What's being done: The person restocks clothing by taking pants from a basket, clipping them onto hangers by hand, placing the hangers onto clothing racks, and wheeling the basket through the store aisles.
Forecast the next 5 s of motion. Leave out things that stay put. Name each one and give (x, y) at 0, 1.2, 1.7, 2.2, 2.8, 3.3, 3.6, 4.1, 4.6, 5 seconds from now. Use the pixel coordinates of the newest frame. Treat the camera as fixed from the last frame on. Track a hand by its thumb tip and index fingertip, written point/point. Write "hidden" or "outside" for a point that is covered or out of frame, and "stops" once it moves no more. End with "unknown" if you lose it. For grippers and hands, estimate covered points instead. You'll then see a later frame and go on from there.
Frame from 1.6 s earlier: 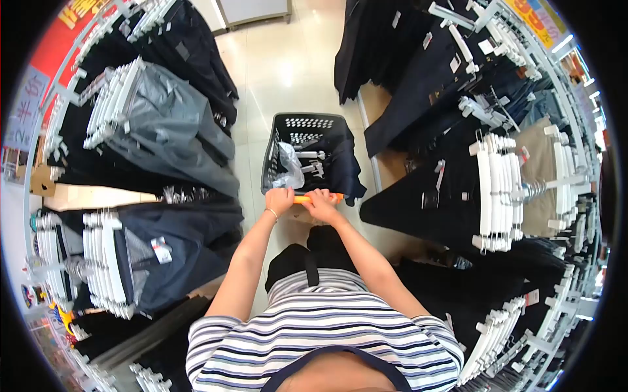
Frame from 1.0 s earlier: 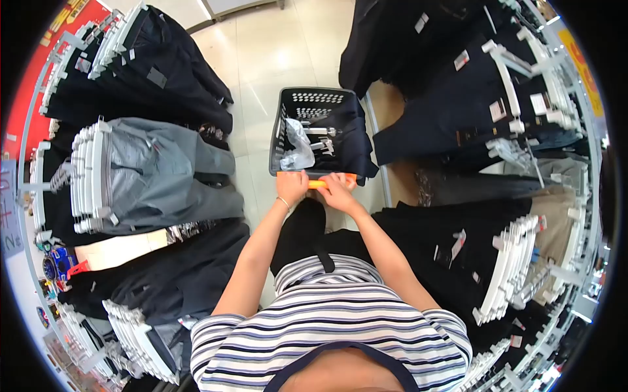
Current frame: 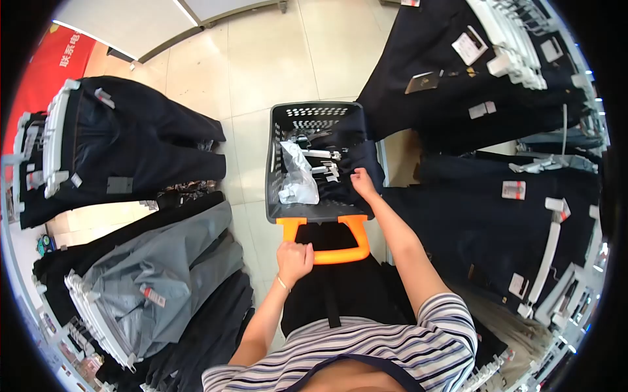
black wheeled basket with orange handle: (320, 165) (315, 159) (331, 156) stops
dark pants on white hanger: (351, 169) (340, 164) (483, 280) (481, 362) outside (469, 366) (472, 313) (488, 252) (495, 254) (494, 251)
left hand: (310, 247)/(304, 257) (308, 236)/(302, 247) (400, 204)/(387, 151) (541, 330)/(548, 317) unknown
right hand: (351, 175)/(356, 170) (394, 164)/(391, 147) (508, 368)/(525, 361) outside unknown

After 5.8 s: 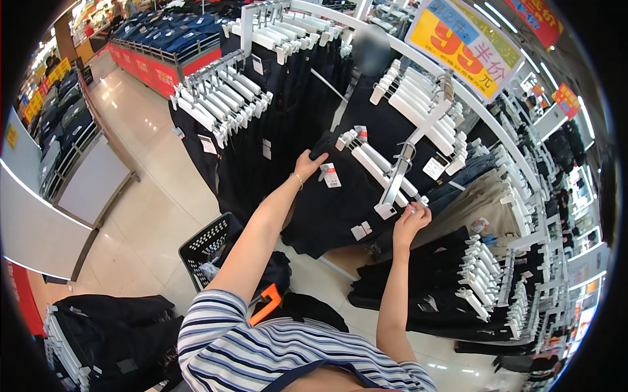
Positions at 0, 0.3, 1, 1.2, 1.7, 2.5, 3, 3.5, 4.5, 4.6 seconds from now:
dark pants with large brown tag on white hanger: hidden hidden hidden hidden hidden hidden hidden (229, 275) (271, 288) (268, 289)
navy pants on white clip hanger: hidden hidden hidden hidden (264, 264) (249, 264) (261, 284) (259, 298) (245, 280) (240, 280)
left hand: (326, 155)/(312, 154) (301, 195)/(294, 196) (259, 286)/(252, 286) (259, 285)/(248, 290) (248, 268)/(257, 278) (257, 274)/(259, 275) (299, 315)/(289, 315) (227, 290)/(228, 290) (270, 291)/(273, 285) (255, 279)/(276, 284)
right hand: (409, 207)/(416, 203) (407, 211)/(419, 208) (342, 257)/(350, 248) (325, 267)/(324, 261) (304, 295)/(302, 293) (281, 270)/(279, 265) (265, 280)/(261, 276) (287, 314)/(276, 312) (290, 279)/(292, 263) (297, 283)/(296, 264)

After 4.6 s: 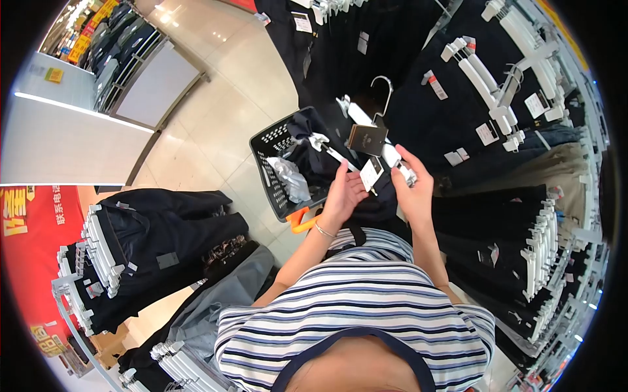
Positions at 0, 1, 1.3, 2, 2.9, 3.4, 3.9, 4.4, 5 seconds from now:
dark pants with large brown tag on white hanger: (371, 162) (403, 153) (417, 146) (473, 149) (467, 139) (490, 113) (490, 113) (490, 113) hidden
navy pants on white clip hanger: (324, 162) (321, 171) (330, 166) (372, 160) (418, 163) (474, 163) (464, 179) (440, 157) (431, 139)
left hand: (343, 161)/(363, 174) (378, 174)/(366, 180) (374, 175)/(366, 182) (381, 125)/(387, 145) (433, 123)/(432, 151) (537, 148)/(519, 173) (450, 100)/(433, 70) (430, 79)/(419, 75) (412, 91)/(406, 90)
right hand: (395, 170)/(398, 148) (441, 158)/(451, 133) (466, 156)/(478, 132) (525, 181)/(525, 178) (511, 163)/(513, 163) (512, 268)/(522, 219) (517, 216)/(519, 211) (497, 167)/(494, 165) (455, 163)/(455, 173)

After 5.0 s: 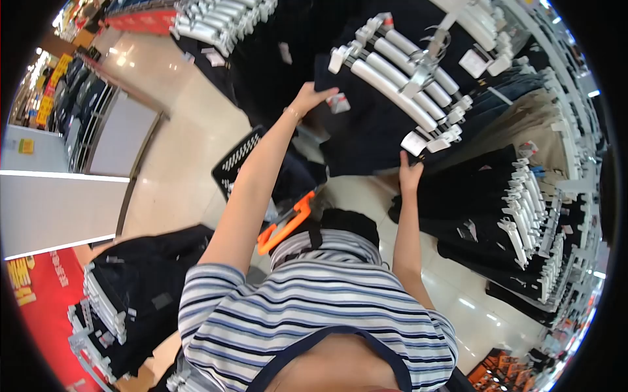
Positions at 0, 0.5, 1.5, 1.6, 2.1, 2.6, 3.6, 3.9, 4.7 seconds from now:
navy pants on white clip hanger: (296, 176) (296, 176) (279, 167) (282, 175) (277, 208) (310, 206) (376, 206) (385, 216) (361, 156)
left hand: (334, 90)/(330, 91) (304, 146)/(303, 151) (313, 185)/(311, 184) (329, 203)/(326, 201) (233, 217)/(257, 201) (264, 190)/(270, 190) (307, 180)/(310, 169) (323, 168)/(332, 131) (321, 92)/(316, 87)
right hand: (400, 150)/(405, 159) (409, 165)/(410, 169) (318, 197)/(321, 180) (293, 192)/(294, 178) (274, 211)/(275, 221) (366, 188)/(358, 195) (483, 241)/(487, 228) (475, 245)/(482, 236) (435, 158)/(442, 153)

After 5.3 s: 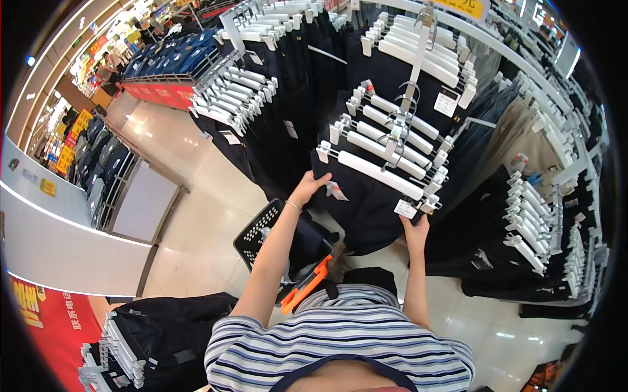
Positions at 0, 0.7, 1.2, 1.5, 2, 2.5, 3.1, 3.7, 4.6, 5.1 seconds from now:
navy pants on white clip hanger: (365, 208) (364, 199) (366, 199) (364, 192) stops
navy pants on white wire-ended hanger: (309, 243) (309, 243) (309, 243) (309, 243) (302, 235) (290, 228) (317, 265) (330, 256) (352, 252) (359, 254)
left hand: (331, 175)/(332, 175) (339, 151)/(337, 152) (335, 150)/(335, 147) (279, 243)/(285, 240) (291, 274)/(292, 270) (283, 274)/(292, 272) (280, 244)/(283, 236) (342, 308)/(345, 305) (289, 246)/(280, 227) (324, 229)/(318, 217)
right hand: (403, 214)/(412, 205) (407, 210)/(411, 205) (408, 202)/(412, 204) (381, 255)/(389, 257) (322, 238)/(325, 246) (307, 222)/(306, 222) (354, 259)/(354, 259) (349, 219)/(339, 220) (436, 260)/(429, 235) (422, 284)/(421, 254)

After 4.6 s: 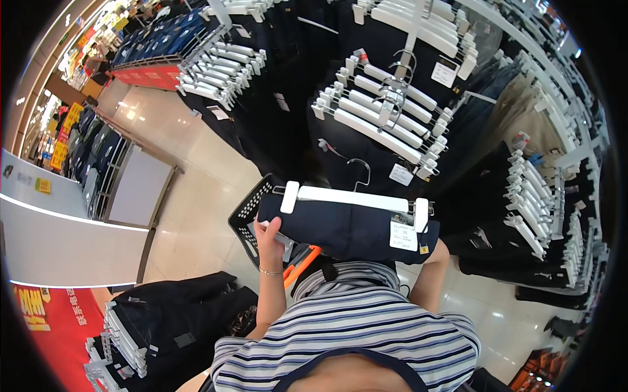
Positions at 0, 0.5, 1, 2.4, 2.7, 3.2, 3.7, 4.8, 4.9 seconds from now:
navy pants on white wire-ended hanger: (345, 227) (357, 231) (347, 220) (358, 171) (361, 165) (362, 173) (358, 168) stops
navy pants: hidden hidden hidden (308, 217) (308, 217) (308, 217) (297, 200) (309, 221) (310, 218)
left hand: (278, 222)/(270, 203) (314, 204)/(308, 191) (296, 190)/(288, 180) (321, 118)/(319, 120) (327, 109)/(325, 108) (312, 166)/(312, 161) (311, 205)/(301, 205) (333, 261)/(333, 257) (322, 260)/(325, 257)
right hand: (434, 237)/(427, 211) (420, 263)/(419, 230) (396, 260)/(406, 213) (410, 184)/(421, 179) (416, 169)/(422, 165) (399, 201)/(403, 199) (382, 245)/(387, 240) (287, 215)/(289, 218) (290, 209)/(290, 217)

